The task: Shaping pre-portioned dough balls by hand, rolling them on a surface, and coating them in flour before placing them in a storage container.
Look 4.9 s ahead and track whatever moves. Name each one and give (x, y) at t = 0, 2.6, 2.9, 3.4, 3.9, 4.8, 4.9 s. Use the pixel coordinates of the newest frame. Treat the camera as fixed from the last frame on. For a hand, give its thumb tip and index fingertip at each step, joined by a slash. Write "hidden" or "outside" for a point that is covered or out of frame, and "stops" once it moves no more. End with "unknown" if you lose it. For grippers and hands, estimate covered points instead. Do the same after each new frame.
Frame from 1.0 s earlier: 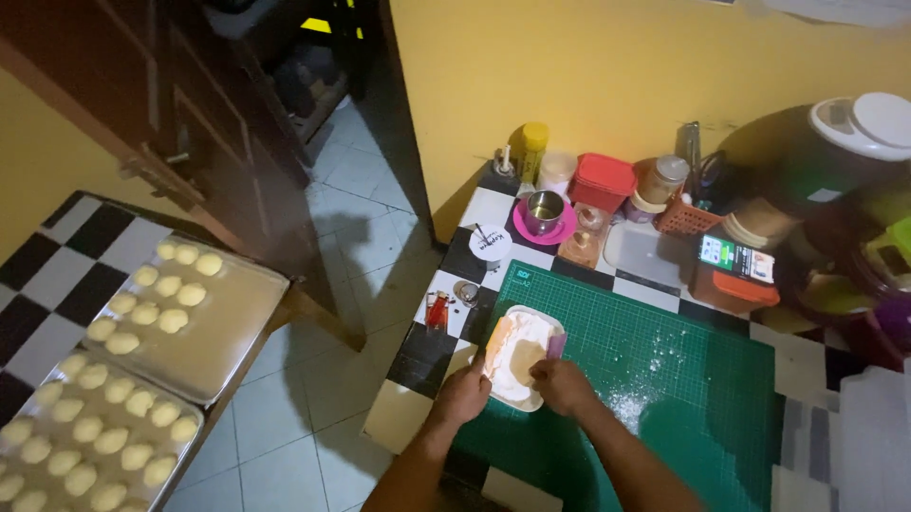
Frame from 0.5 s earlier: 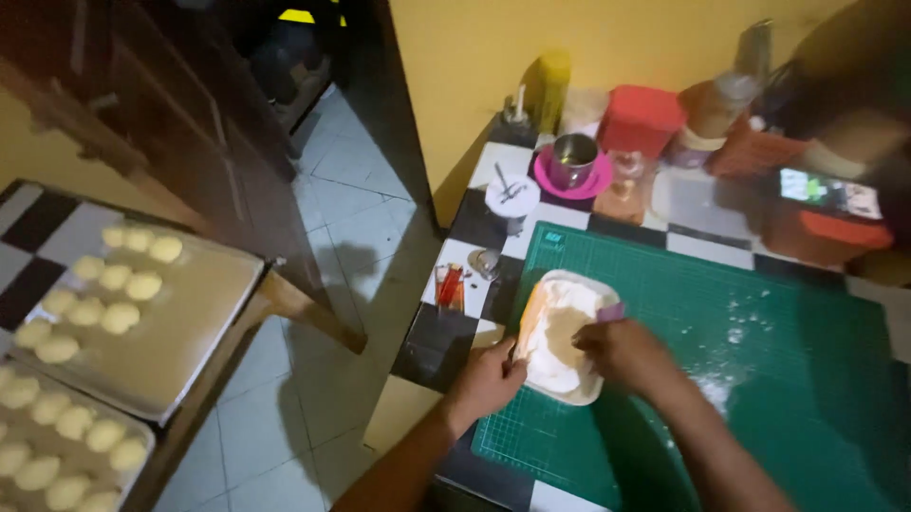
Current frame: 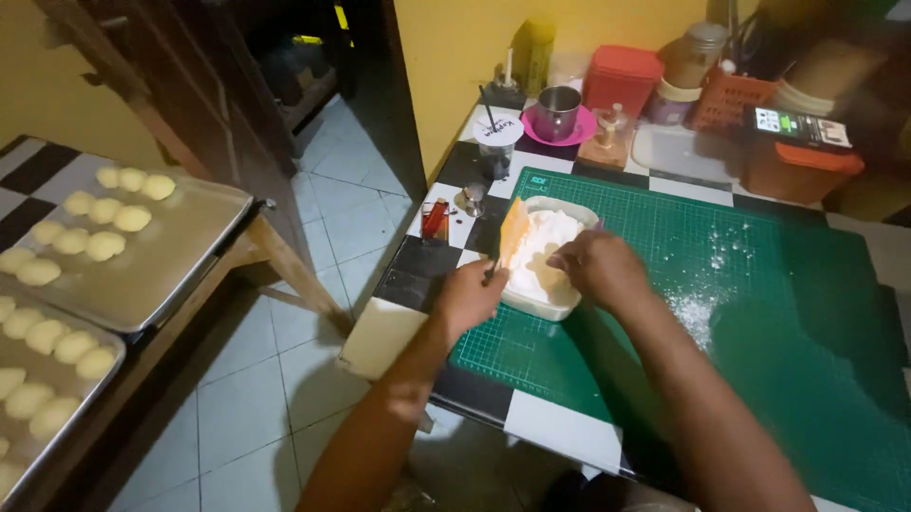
pale yellow dough ball: (104, 245) (159, 205) (417, 185) (715, 254) (717, 275) (720, 279) (708, 277)
left hand: (505, 274)/(504, 285) (182, 215)/(170, 201) (422, 200)/(422, 168) (730, 265)/(713, 232) (723, 283)/(703, 253) (725, 281)/(702, 263) (722, 282)/(706, 255)
right hand: (559, 261)/(557, 258) (556, 272)/(562, 247) (591, 261)/(590, 253) (714, 282)/(732, 262) (722, 296)/(737, 274) stops

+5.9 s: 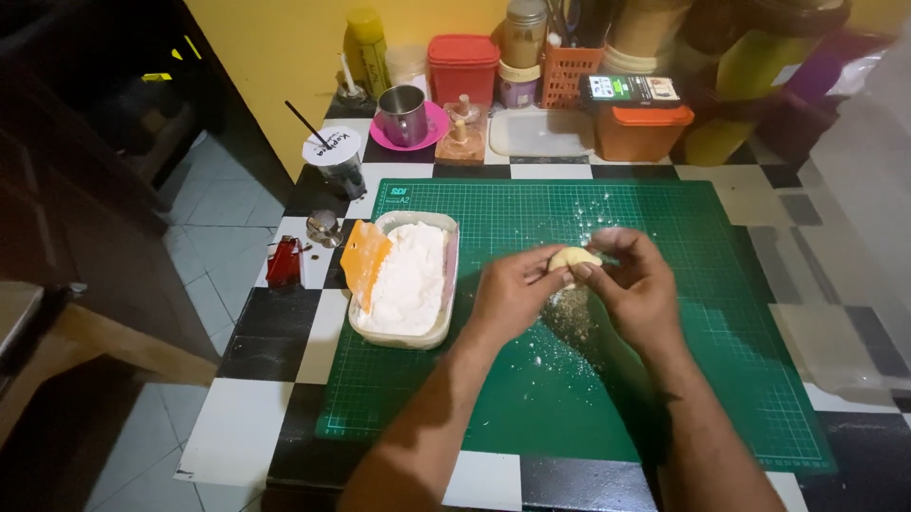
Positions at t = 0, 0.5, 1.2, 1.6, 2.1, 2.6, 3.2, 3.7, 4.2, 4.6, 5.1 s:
pale yellow dough ball: (574, 260) (574, 262) (585, 275) (587, 273) (585, 278) (578, 263) (586, 267) (580, 281) (577, 263) (574, 281) (583, 278)
left hand: (566, 279)/(565, 247) (567, 266)/(573, 251) (589, 294)/(597, 279) (586, 278)/(594, 261) (578, 272)/(590, 267) (571, 264)/(579, 251) (578, 267)/(588, 248) (572, 267)/(591, 259) (570, 270)/(578, 248) (570, 266)/(576, 238) (577, 280)/(592, 264)
right hand: (574, 272)/(593, 253) (576, 275)/(586, 269) (587, 282)/(572, 263) (615, 255)/(581, 246) (591, 267)/(612, 221) (588, 260)/(572, 233) (614, 271)/(589, 233) (581, 273)/(575, 240) (585, 269)/(579, 233) (583, 271)/(570, 253) (581, 278)/(574, 256)

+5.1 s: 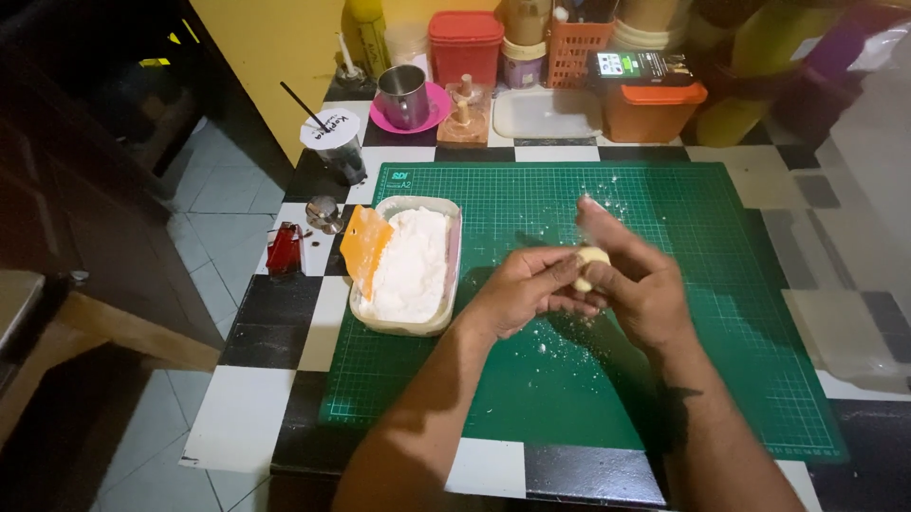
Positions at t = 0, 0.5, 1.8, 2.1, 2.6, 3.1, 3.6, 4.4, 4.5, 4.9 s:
pale yellow dough ball: (589, 265) (584, 268) (586, 266) (580, 269) (584, 261) (578, 246) (579, 251) (649, 195) (651, 233) (656, 313)
left hand: (584, 267)/(599, 250) (579, 251)/(600, 244) (584, 246)/(592, 236) (584, 239)/(591, 228) (593, 260)/(593, 236) (567, 229)/(588, 252) (575, 239)/(584, 236) (550, 229)/(541, 214) (549, 230)/(541, 213) (544, 224)/(539, 204)
right hand: (588, 265)/(580, 243) (595, 254)/(572, 240) (589, 256)/(601, 208) (592, 256)/(627, 188) (579, 278)/(607, 194) (576, 285)/(617, 196) (564, 282)/(621, 199) (661, 212)/(690, 125) (762, 192)/(768, 124) (743, 388)/(772, 349)

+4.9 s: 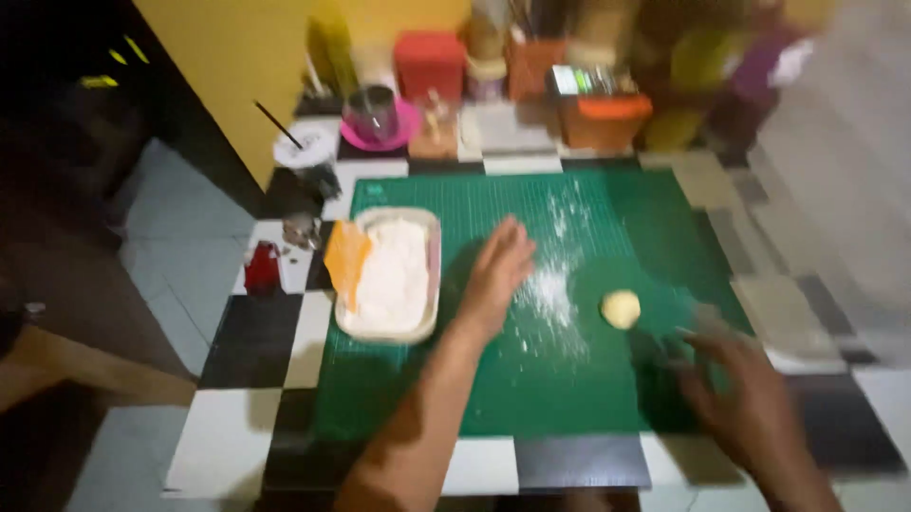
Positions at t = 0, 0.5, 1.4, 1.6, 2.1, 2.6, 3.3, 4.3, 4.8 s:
left hand: (519, 229)/(512, 211) (520, 230)/(510, 214) (520, 228)/(516, 213) (519, 227)/(515, 213) (519, 226)/(517, 212) (524, 228)/(522, 213) (525, 233)/(522, 216) (528, 234)/(527, 216) (529, 234)/(529, 218)
right hand: (700, 372)/(721, 335) (591, 311)/(593, 264) (601, 290)/(610, 258) (568, 297)/(575, 264) (589, 312)/(592, 279) (605, 292)/(612, 256) (590, 321)/(593, 287) (607, 285)/(612, 261) (592, 275)/(598, 248)

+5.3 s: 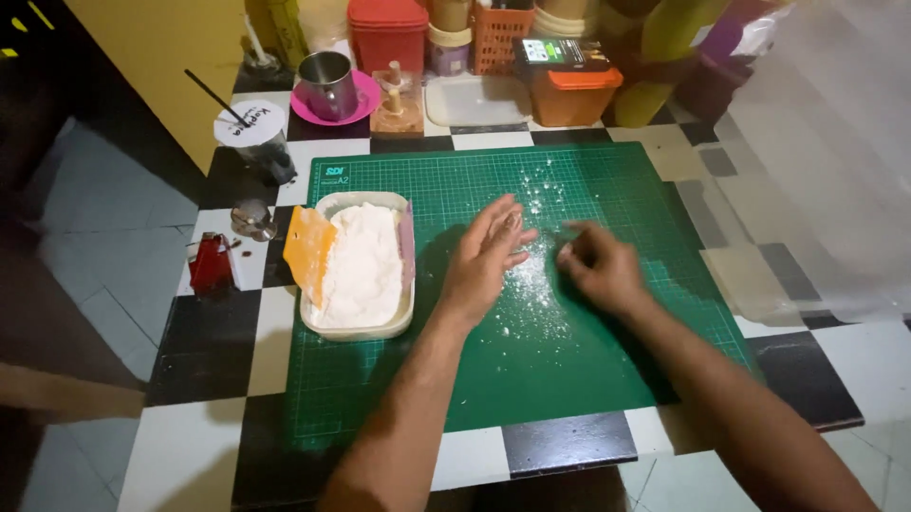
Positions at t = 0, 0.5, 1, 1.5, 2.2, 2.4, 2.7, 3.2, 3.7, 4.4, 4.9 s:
left hand: (517, 218)/(513, 198) (518, 214)/(513, 196) (513, 212)/(511, 194) (516, 213)/(511, 196) (519, 216)/(514, 196) (520, 217)/(515, 198) (523, 217)/(515, 199) (522, 217)/(515, 197) (526, 220)/(517, 199) (526, 222)/(517, 193) (534, 232)/(519, 194)
right hand: (564, 260)/(567, 235) (560, 271)/(562, 240) (557, 278)/(558, 250) (565, 284)/(565, 251) (617, 303)/(613, 259) (611, 326)/(601, 275) (604, 314)/(585, 279) (621, 320)/(596, 277) (617, 322)/(589, 300) (611, 324)/(594, 280) (623, 316)/(601, 275)

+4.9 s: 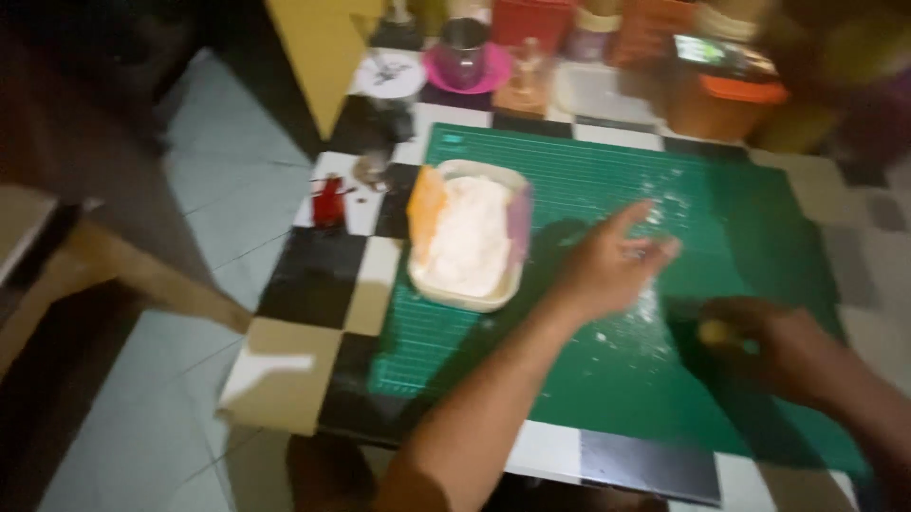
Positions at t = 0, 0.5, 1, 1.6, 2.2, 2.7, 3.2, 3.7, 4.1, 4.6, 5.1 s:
pale yellow dough ball: (717, 334) (504, 212) (455, 235) (459, 231) (465, 246) (467, 234) (461, 243) (461, 247) (458, 238) (464, 234) (472, 225)
left hand: (668, 244)/(651, 202) (658, 273)/(653, 237) (657, 274)/(651, 241) (649, 278)/(644, 247) (650, 280)/(644, 251) (651, 284)/(645, 258) (649, 287)/(643, 262) (649, 287)/(642, 264) (646, 290)/(640, 269) (643, 294)/(638, 275) (641, 296)/(635, 279)
right hand: (720, 355)/(705, 306) (520, 236)/(496, 200) (466, 271)/(451, 199) (484, 227)/(463, 205) (465, 252)/(450, 228) (473, 229)/(471, 219) (461, 241)/(454, 217) (462, 244)/(456, 230) (458, 253)/(445, 225) (472, 237)/(463, 222) (478, 226)/(465, 207)

